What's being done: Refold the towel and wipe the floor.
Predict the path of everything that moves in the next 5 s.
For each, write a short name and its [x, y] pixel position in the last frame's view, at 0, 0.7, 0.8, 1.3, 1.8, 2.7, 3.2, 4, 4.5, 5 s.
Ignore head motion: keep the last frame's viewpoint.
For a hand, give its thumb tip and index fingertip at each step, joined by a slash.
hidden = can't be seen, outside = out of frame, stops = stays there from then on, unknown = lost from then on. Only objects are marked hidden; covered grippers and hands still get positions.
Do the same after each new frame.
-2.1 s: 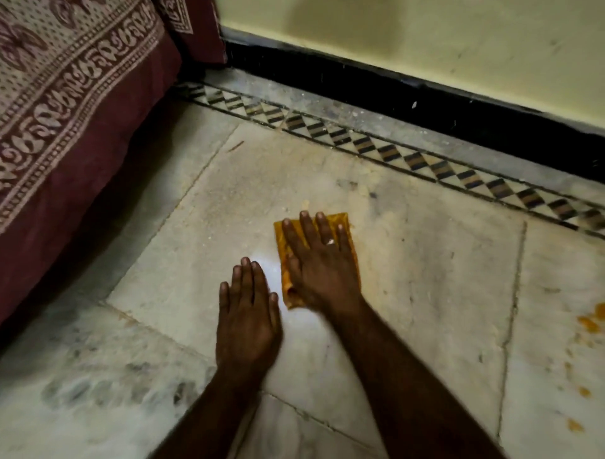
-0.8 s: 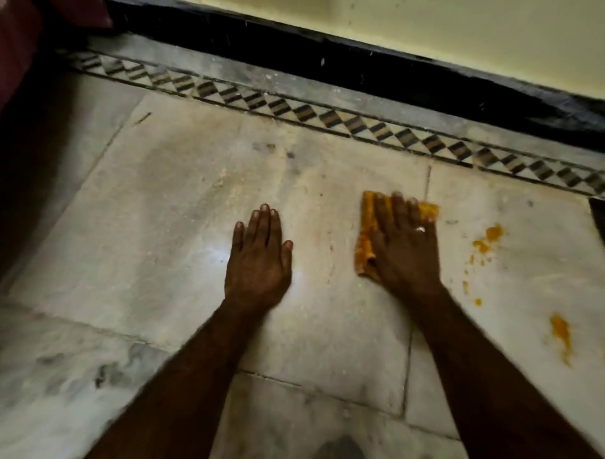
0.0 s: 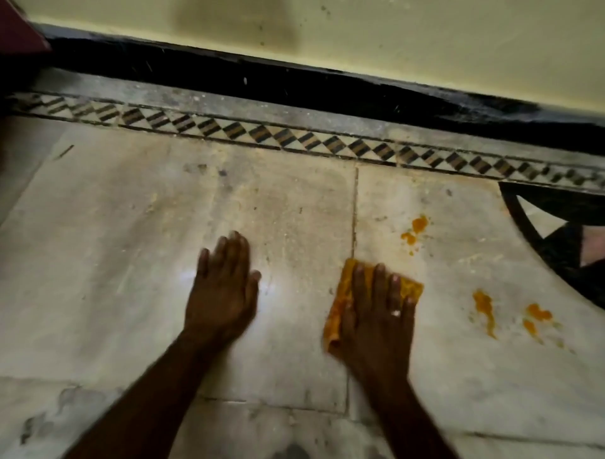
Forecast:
orange patterned towel: [372, 310] [439, 362] [439, 348] [533, 375] [582, 376] [527, 338] [508, 306] [451, 238] [387, 252] [281, 257]
left hand: [253, 272]/[242, 239] [398, 356]/[398, 319] [396, 351]/[394, 314] [409, 340]/[392, 298] [446, 322]/[433, 282] [479, 318]/[472, 284] [417, 277]/[397, 244] [322, 240]/[304, 207] [240, 241]/[222, 209] [188, 249]/[172, 224]
right hand: [350, 314]/[368, 272] [407, 364]/[420, 319] [414, 341]/[421, 299] [509, 364]/[520, 327] [560, 367]/[579, 333] [505, 324]/[511, 288] [486, 294]/[508, 266] [432, 228]/[442, 200] [369, 255]/[374, 217] [261, 270]/[257, 229]

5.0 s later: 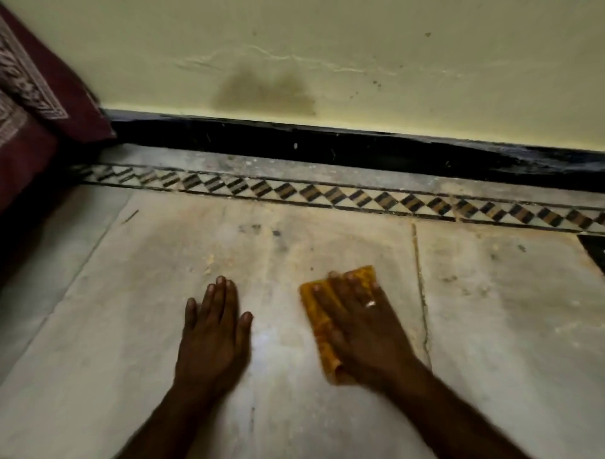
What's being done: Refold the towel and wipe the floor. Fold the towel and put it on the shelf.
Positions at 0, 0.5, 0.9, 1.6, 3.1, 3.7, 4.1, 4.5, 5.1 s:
orange patterned towel: [348, 324] [252, 275] [212, 344] [293, 431] outside outside hidden hidden hidden
left hand: [248, 313]/[231, 285] [224, 331]/[202, 310] [227, 421]/[198, 397] [266, 439]/[255, 387] outside outside unknown
right hand: [326, 339]/[319, 291] [222, 281]/[223, 253] [182, 365]/[172, 330] [273, 449]/[273, 381] outside outside unknown

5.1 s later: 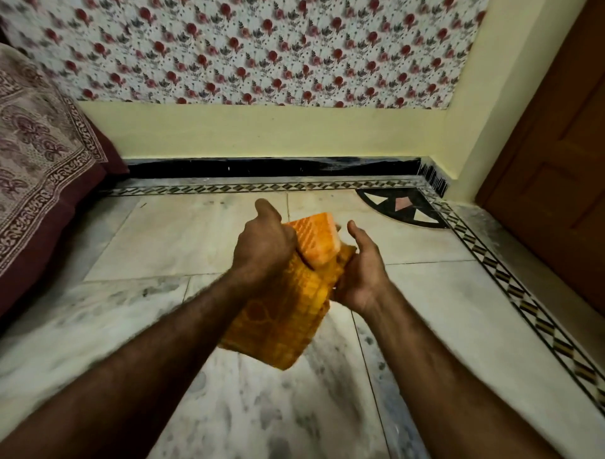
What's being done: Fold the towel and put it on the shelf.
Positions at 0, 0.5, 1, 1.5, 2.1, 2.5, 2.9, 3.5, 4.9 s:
orange patterned towel: [288, 289] [292, 272] [302, 269] [311, 263] [310, 256] [306, 215] [293, 232] outside hidden
left hand: [285, 219]/[273, 212] [287, 242]/[276, 222] [283, 256]/[285, 234] [290, 253]/[287, 226] [285, 241]/[285, 216] [282, 178]/[269, 151] [269, 209]/[266, 200] outside unknown
right hand: [346, 222]/[317, 240] [313, 257]/[327, 215] [324, 260]/[321, 223] [331, 241]/[330, 220] [334, 238]/[334, 220] [334, 188]/[340, 168] [306, 208]/[309, 194] outside unknown

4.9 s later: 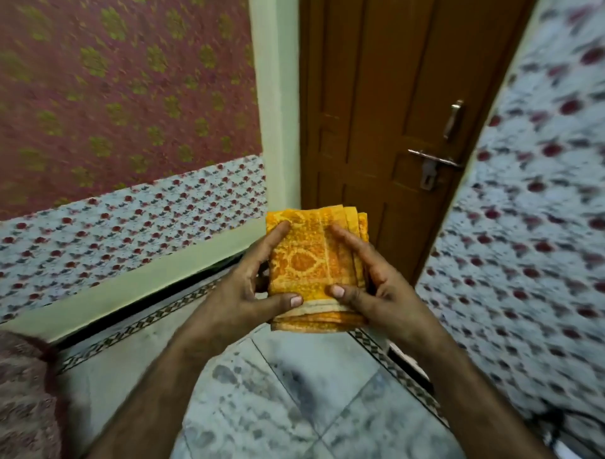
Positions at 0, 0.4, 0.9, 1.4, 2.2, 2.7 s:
orange patterned towel: [317, 267] [545, 344] outside outside outside outside
left hand: [306, 300]/[288, 222] [527, 373]/[512, 280] outside outside outside outside
right hand: [331, 286]/[334, 228] [564, 369]/[575, 303] outside outside outside outside

